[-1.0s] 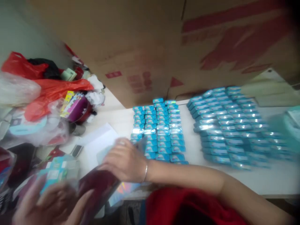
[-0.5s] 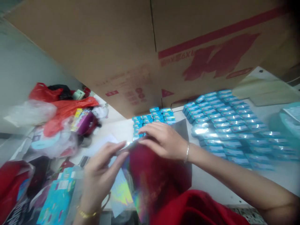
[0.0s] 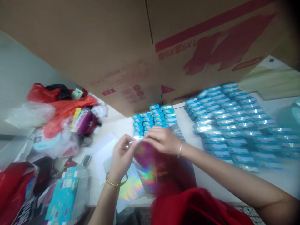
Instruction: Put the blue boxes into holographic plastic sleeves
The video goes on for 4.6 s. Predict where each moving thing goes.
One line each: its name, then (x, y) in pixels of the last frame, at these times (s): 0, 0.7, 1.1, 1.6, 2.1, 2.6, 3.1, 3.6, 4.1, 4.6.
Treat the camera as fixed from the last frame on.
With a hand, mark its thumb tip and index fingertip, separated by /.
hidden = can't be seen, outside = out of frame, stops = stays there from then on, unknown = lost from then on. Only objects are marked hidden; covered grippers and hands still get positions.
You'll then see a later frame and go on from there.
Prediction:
holographic sticker sheet: (162, 169) (157, 152) (160, 146) (159, 147) (156, 144) (156, 145) (156, 137) stops
holographic sticker strip: hidden hidden hidden hidden hidden (158, 134) (165, 117) (172, 107) (172, 110) (172, 110)
left hand: (139, 141)/(135, 145) (135, 132)/(132, 136) (151, 128)/(152, 130) (155, 124)/(156, 126) (159, 122)/(160, 121) (162, 130)/(162, 131) (162, 116)/(159, 118) (167, 108)/(166, 108) (168, 109)/(168, 110) (168, 114)/(170, 110)
right hand: (145, 140)/(146, 143) (155, 131)/(158, 133) (156, 126)/(158, 128) (159, 122)/(164, 126) (161, 120)/(163, 125) (160, 121)/(164, 126) (170, 116)/(170, 120) (176, 106)/(177, 108) (176, 108)/(176, 110) (179, 116)/(174, 111)

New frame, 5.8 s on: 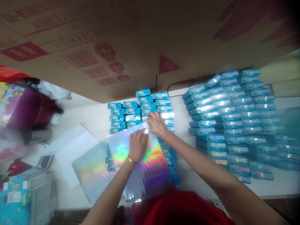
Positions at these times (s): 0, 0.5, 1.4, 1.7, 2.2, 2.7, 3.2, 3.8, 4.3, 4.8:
holographic sticker sheet: (140, 162) (138, 159) (138, 159) (138, 159) (138, 159) (139, 163) (138, 161) (137, 155) stops
holographic sticker strip: (146, 131) (157, 140) (171, 135) (170, 135) (168, 135) stops
holographic sticker strip: hidden hidden hidden hidden hidden hidden hidden (167, 161) (175, 146) (172, 143)
left hand: (147, 139)/(149, 137) (151, 138)/(146, 140) (167, 137)/(166, 138) (167, 136)/(164, 136) (163, 143)/(166, 136) (136, 126)/(138, 123) (138, 133)/(140, 130) (161, 162)/(157, 163) (169, 147)/(168, 149) (169, 144)/(166, 143)
right hand: (147, 121)/(147, 122) (163, 143)/(160, 145) (180, 134)/(180, 139) (178, 134)/(176, 136) (182, 145)/(175, 136) (146, 133)/(138, 126) (146, 134)/(140, 126) (175, 163)/(175, 168) (182, 146)/(182, 149) (180, 143)/(178, 142)

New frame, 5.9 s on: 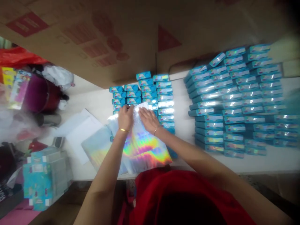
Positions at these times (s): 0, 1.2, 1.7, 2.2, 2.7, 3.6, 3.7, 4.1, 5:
holographic sticker strip: hidden hidden (165, 142) (173, 132) (171, 130) (168, 131) stops
left hand: (132, 111)/(134, 106) (138, 121)/(138, 121) (158, 141)/(154, 143) (167, 132)/(166, 134) (166, 131)/(164, 130) (126, 113)/(127, 109) (127, 113)/(129, 110) (129, 117)/(131, 116) (167, 147)/(165, 149)
right hand: (144, 119)/(137, 112) (144, 117)/(138, 109) (171, 141)/(171, 144) (181, 132)/(181, 134) (179, 130)/(178, 130) (144, 122)/(138, 115) (139, 121)/(133, 114) (138, 120)/(133, 113) (181, 147)/(182, 152)

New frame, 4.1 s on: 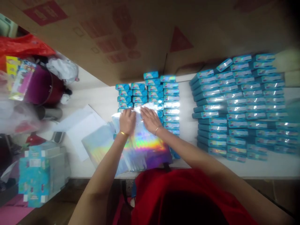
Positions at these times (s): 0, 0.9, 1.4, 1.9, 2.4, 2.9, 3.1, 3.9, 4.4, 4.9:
holographic sticker strip: hidden (179, 148) (177, 141) (176, 140) hidden hidden hidden (174, 140) stops
holographic sticker strip: hidden hidden hidden hidden hidden hidden hidden (184, 159) (179, 151) (175, 148)
left hand: (135, 115)/(137, 115) (172, 147)/(170, 149) (172, 139)/(171, 141) (170, 143)/(172, 136) (144, 120)/(144, 114) (137, 111)/(139, 111) (139, 116)/(139, 116) (178, 160)/(172, 161) (175, 151)/(170, 151) (170, 149)/(168, 151)
right hand: (143, 119)/(139, 111) (186, 147)/(187, 153) (184, 139)/(183, 142) (187, 144)/(184, 135) (171, 130)/(167, 120) (148, 121)/(144, 112) (147, 120)/(144, 112) (198, 156)/(191, 156) (187, 150)/(187, 154) (182, 148)/(181, 150)

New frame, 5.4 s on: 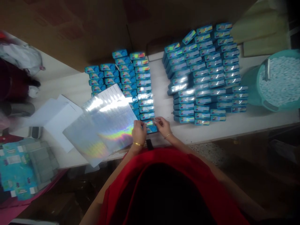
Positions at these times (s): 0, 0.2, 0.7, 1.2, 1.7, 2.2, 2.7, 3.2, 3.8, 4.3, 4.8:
holographic sticker sheet: (112, 117) (112, 117) (112, 117) (115, 121) (109, 123) (111, 122) (111, 122) (111, 122) (111, 122) (108, 120) (103, 122)
holographic sticker strip: hidden hidden hidden hidden (85, 127) (150, 133) (154, 133) (154, 130) (152, 130) (149, 130) hidden
left hand: (144, 124)/(144, 124) (142, 129)/(145, 122) (112, 112)/(112, 108) (94, 100)/(97, 99) (90, 121)/(89, 122) (142, 136)/(140, 138) (149, 133)/(146, 136) (148, 131)/(148, 133) (146, 138)/(150, 130) (127, 126)/(122, 116) (153, 136)/(152, 115)
right hand: (156, 121)/(155, 120) (158, 125)/(154, 121) (137, 118)/(135, 109) (105, 109)/(102, 100) (105, 105)/(101, 101) (156, 129)/(157, 131) (159, 132)/(160, 134) (159, 129)/(159, 131) (161, 135)/(157, 128) (163, 125)/(161, 117) (137, 67)/(139, 55)

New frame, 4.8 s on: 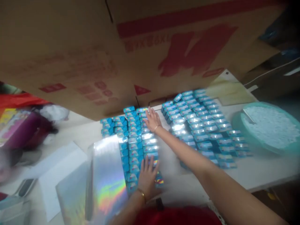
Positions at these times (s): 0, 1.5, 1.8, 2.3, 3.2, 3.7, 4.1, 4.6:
holographic sticker sheet: (108, 175) (108, 175) (108, 175) (108, 175) (110, 176) (119, 177) (121, 179) (126, 182)
row of blue boxes: (150, 142) (161, 133) (164, 133) (168, 132) (161, 135) stops
left hand: (162, 190)/(159, 162) (154, 138)/(146, 132) (158, 135)/(152, 130) (165, 135)/(157, 132) (104, 145)/(102, 143) (103, 152)/(106, 150) (112, 148)/(115, 146) (113, 158)/(117, 156)
right hand: (144, 120)/(146, 111) (164, 165)/(163, 151) (165, 170)/(163, 156) (167, 165)/(168, 150) (113, 158)/(112, 146) (118, 145)/(122, 147) (118, 146)/(118, 148) (121, 148)/(118, 149)

